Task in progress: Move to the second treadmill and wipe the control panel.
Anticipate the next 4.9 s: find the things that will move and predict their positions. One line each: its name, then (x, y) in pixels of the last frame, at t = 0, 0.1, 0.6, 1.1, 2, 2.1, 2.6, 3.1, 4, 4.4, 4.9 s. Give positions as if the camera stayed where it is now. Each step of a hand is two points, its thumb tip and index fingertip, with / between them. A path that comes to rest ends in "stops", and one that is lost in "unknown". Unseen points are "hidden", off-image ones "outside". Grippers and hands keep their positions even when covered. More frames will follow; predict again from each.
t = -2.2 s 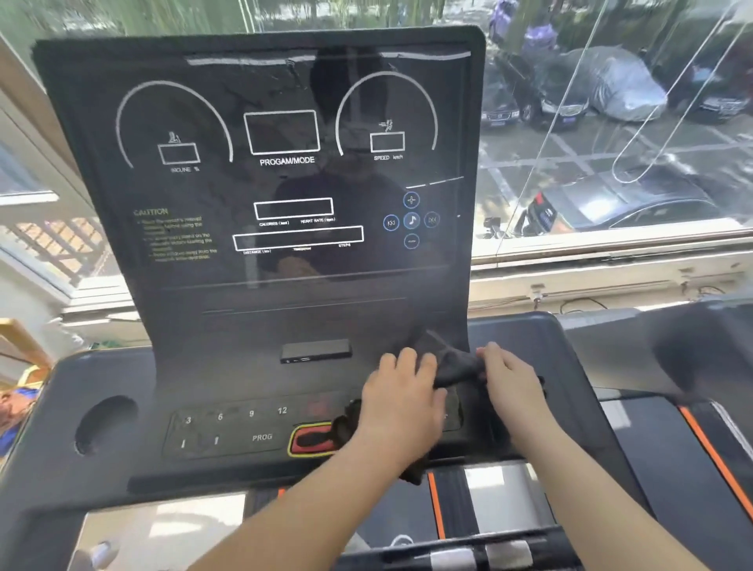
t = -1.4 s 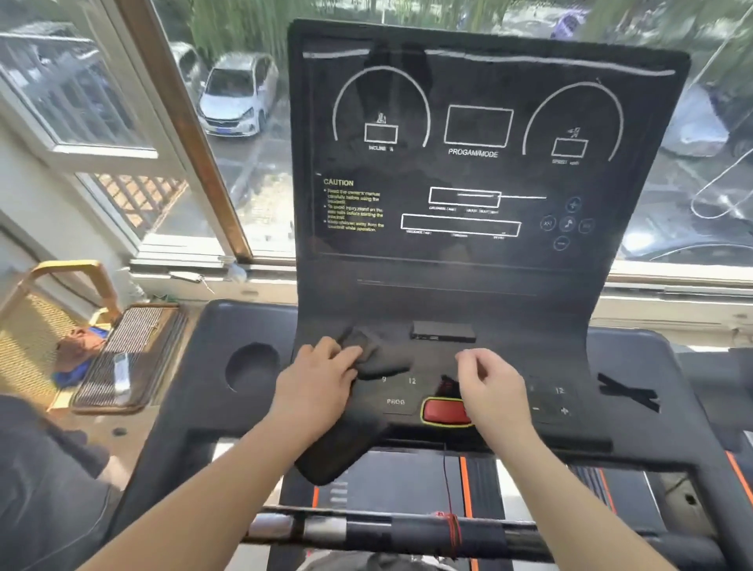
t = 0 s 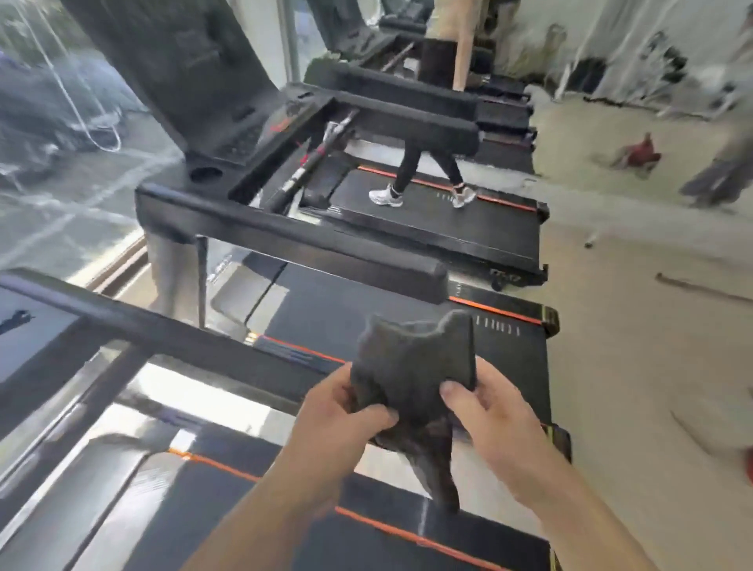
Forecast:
dark gray cloth with yellow trim: (414, 383) (464, 369) (513, 328) (534, 295) (452, 140) (435, 130) (342, 115) (219, 75) outside (103, 2) (113, 4)
left hand: (390, 422)/(397, 390) (444, 405)/(438, 396) (459, 331)/(461, 290) (515, 313)/(516, 286) (435, 121)/(438, 145) (418, 115)/(424, 135) (327, 107)/(327, 114) (200, 63)/(209, 73) (134, 20)/outside (131, 29)/outside (131, 28)/outside
right hand: (441, 387)/(423, 369) (499, 373)/(481, 368) (534, 278)/(536, 300) (545, 310)/(530, 277) (438, 108)/(436, 123) (417, 98)/(417, 116) (324, 91)/(324, 103) (214, 48)/(208, 45) outside outside outside

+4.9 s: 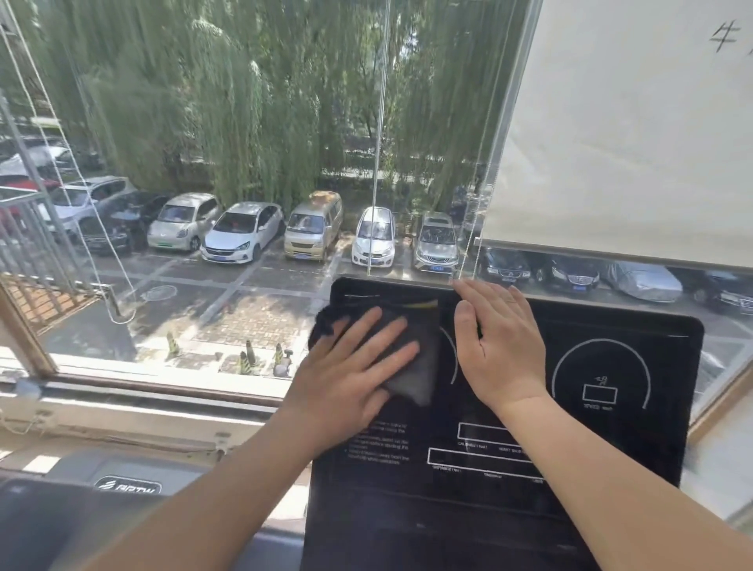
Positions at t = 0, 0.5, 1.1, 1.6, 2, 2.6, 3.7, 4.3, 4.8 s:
dark gray cloth with yellow trim: (388, 347) (409, 350) (401, 304) (493, 324) (550, 382) (613, 322) (615, 395) (607, 565) (601, 549)
left hand: (382, 383)/(406, 339) (394, 374)/(422, 344) (404, 350)/(421, 308) (483, 368)/(512, 324) (523, 415)/(565, 379) (621, 364)/(635, 314) (599, 424)/(629, 393) outside/(596, 561) outside/(596, 561)
right hand: (466, 303)/(457, 284) (471, 299)/(456, 285) (576, 316)/(579, 304) (624, 319)/(593, 301) (637, 322)/(597, 302) (715, 308)/(675, 311) (720, 375)/(679, 354) (686, 511)/(668, 526) (681, 503)/(661, 487)

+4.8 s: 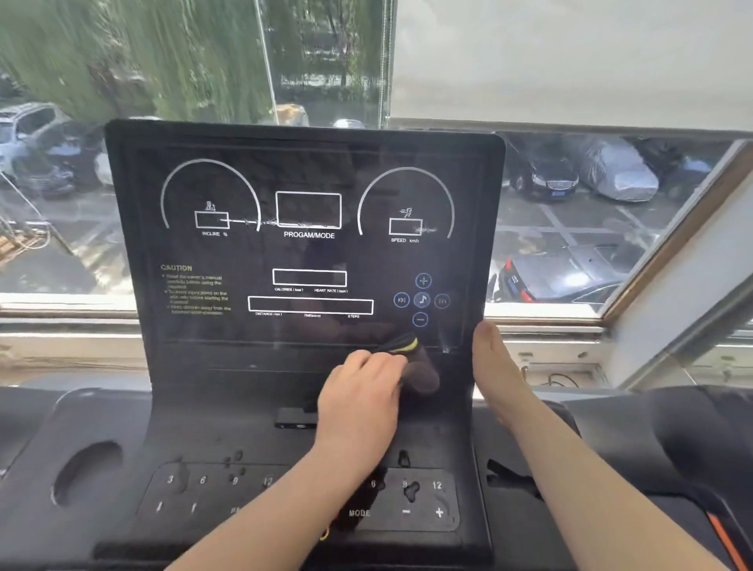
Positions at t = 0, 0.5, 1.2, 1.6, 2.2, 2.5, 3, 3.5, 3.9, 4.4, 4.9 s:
dark gray cloth with yellow trim: (406, 365) (425, 376) (191, 404) (190, 433) (244, 479) (196, 402) (375, 402) (460, 480) (472, 495) (451, 470) (221, 467)
left hand: (392, 388)/(400, 374) (401, 389)/(414, 374) (165, 421)/(182, 405) (170, 455)/(185, 432) (239, 517)/(243, 482) (185, 422)/(183, 415) (345, 417)/(356, 405) (447, 531)/(443, 506) (455, 546)/(458, 523) (442, 489)/(437, 468) (204, 491)/(207, 477)
right hand: (484, 322)/(487, 318) (482, 326)/(465, 331) (273, 387)/(256, 406) (260, 445)/(246, 459) (312, 455)/(296, 474) (357, 450)/(342, 462) (469, 416)/(464, 417) (502, 430)/(468, 436) (504, 436)/(469, 435) (487, 440)/(465, 440) (362, 454)/(355, 473)

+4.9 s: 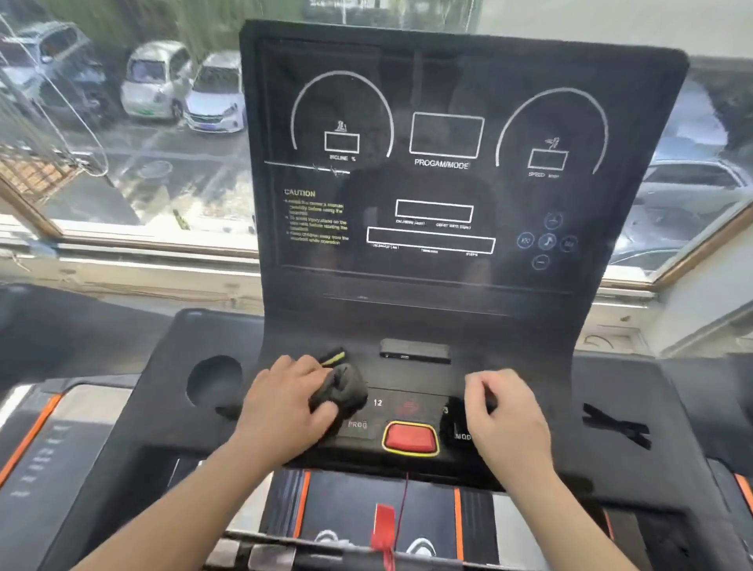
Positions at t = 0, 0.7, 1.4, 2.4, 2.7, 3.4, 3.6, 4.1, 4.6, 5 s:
dark gray cloth with yellow trim: (337, 386) (278, 367) (311, 371) (291, 397) (285, 359) (346, 411) (429, 410) (514, 405) (529, 360) (427, 335)
left hand: (327, 405)/(323, 394) (266, 393)/(265, 375) (287, 359)/(297, 347) (222, 387)/(216, 406) (222, 391)/(217, 408) (258, 368)/(265, 359) (375, 387)/(384, 381) (441, 408)/(451, 407) (387, 395)/(399, 391) (305, 378)/(316, 370)
right hand: (476, 385)/(470, 401) (396, 385)/(395, 410) (373, 343)/(364, 336) (264, 464)/(276, 408) (238, 394)/(261, 370) (314, 441)/(326, 413) (401, 427)/(416, 407) (475, 436)/(490, 414) (511, 356)/(528, 355) (389, 359)/(404, 352)

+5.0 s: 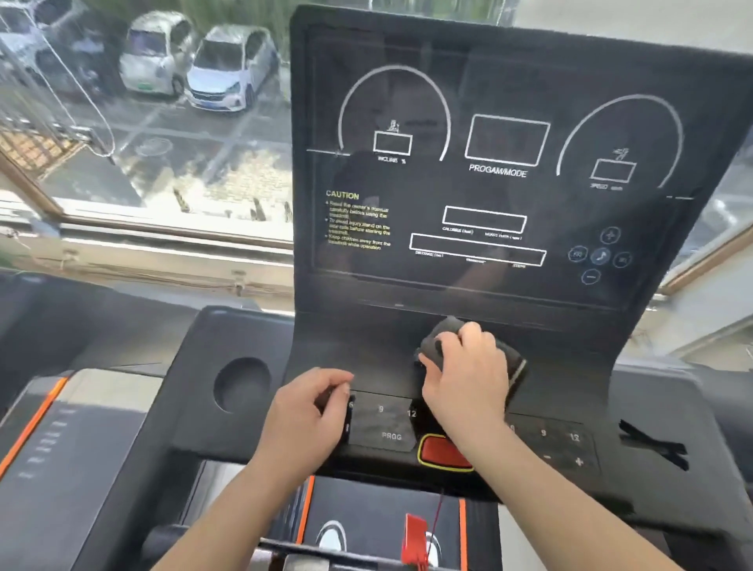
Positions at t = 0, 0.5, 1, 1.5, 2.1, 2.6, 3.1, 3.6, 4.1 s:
dark gray cloth with yellow trim: (465, 347) (339, 327) (366, 305) (374, 303) (436, 311) (377, 313) (582, 334) (611, 319) (655, 236)
left hand: (341, 389)/(352, 381) (269, 365)/(281, 356) (305, 329)/(316, 317) (324, 338)/(337, 326) (331, 350)/(341, 338) (327, 341)/(339, 328) (491, 345)/(506, 339) (643, 354)/(635, 320) (626, 219)/(642, 197)
right hand: (424, 370)/(440, 363) (323, 332)/(336, 324) (379, 336)/(366, 325) (378, 345)/(370, 325) (434, 352)/(428, 329) (391, 348)/(377, 328) (580, 349)/(582, 336) (665, 295)/(610, 307) (721, 211)/(717, 227)

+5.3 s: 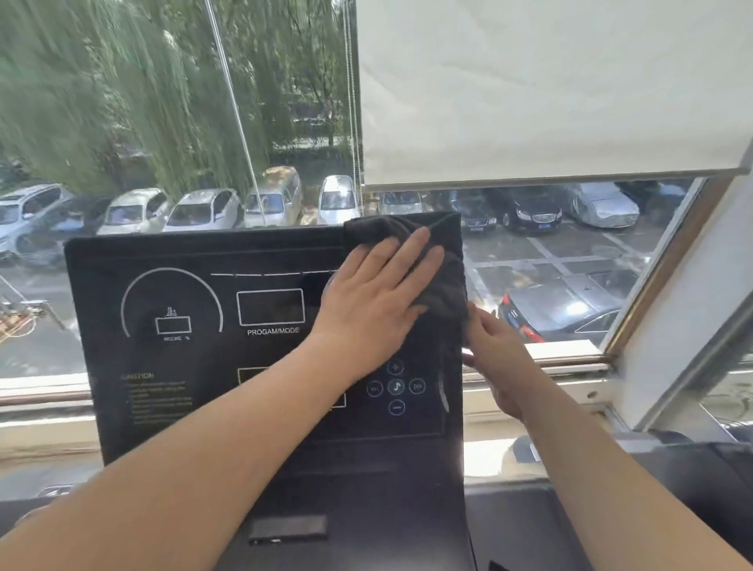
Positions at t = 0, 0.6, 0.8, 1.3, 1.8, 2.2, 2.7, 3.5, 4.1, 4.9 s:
dark gray cloth with yellow trim: (414, 261) (396, 316) (427, 410) (410, 473) (400, 475) (416, 359) (394, 346) (256, 290) (173, 327) (135, 250)
left hand: (419, 301)/(427, 244) (397, 359)/(404, 311) (420, 446)/(441, 411) (394, 507)/(419, 506) (374, 491)/(402, 475) (386, 357)/(400, 323) (362, 350)/(388, 319) (227, 304)/(234, 259) (135, 338)/(153, 295) (120, 268)/(112, 222)
right hand: (460, 302)/(440, 307) (474, 365)/(435, 384) (486, 377)/(440, 387) (457, 379)/(436, 380) (459, 377)/(440, 379) (459, 379)/(435, 382) (458, 381)/(440, 391) (383, 287)/(402, 246) (223, 263)/(219, 216) (203, 242)/(214, 221)

